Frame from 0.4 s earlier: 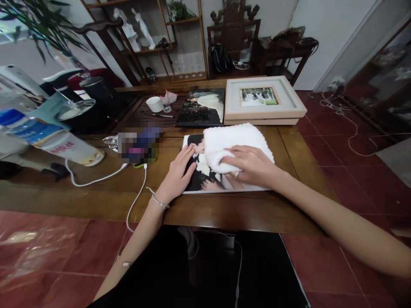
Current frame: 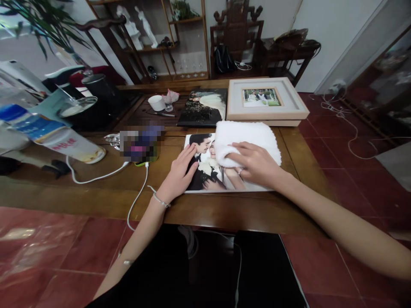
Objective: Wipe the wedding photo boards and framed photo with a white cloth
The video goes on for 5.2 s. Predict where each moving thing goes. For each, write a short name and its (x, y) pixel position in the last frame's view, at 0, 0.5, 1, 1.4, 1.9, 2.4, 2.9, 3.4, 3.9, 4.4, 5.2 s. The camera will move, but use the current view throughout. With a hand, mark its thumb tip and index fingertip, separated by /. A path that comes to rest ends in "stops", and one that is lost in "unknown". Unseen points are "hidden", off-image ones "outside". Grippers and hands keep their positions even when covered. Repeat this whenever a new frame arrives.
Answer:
white fluffy cloth: (247, 145) (245, 143) (226, 168) (253, 137) (269, 177) (269, 146) (260, 170) (263, 150) (247, 164) (252, 156) (256, 143)
right hand: (239, 165)/(227, 158) (241, 161)/(229, 156) (227, 190)/(214, 189) (247, 153)/(234, 146) (268, 187)/(258, 193) (258, 148)/(246, 139) (251, 182)/(247, 185) (249, 157)/(242, 153) (241, 184)/(230, 184) (242, 167)/(232, 165) (252, 161)/(234, 154)

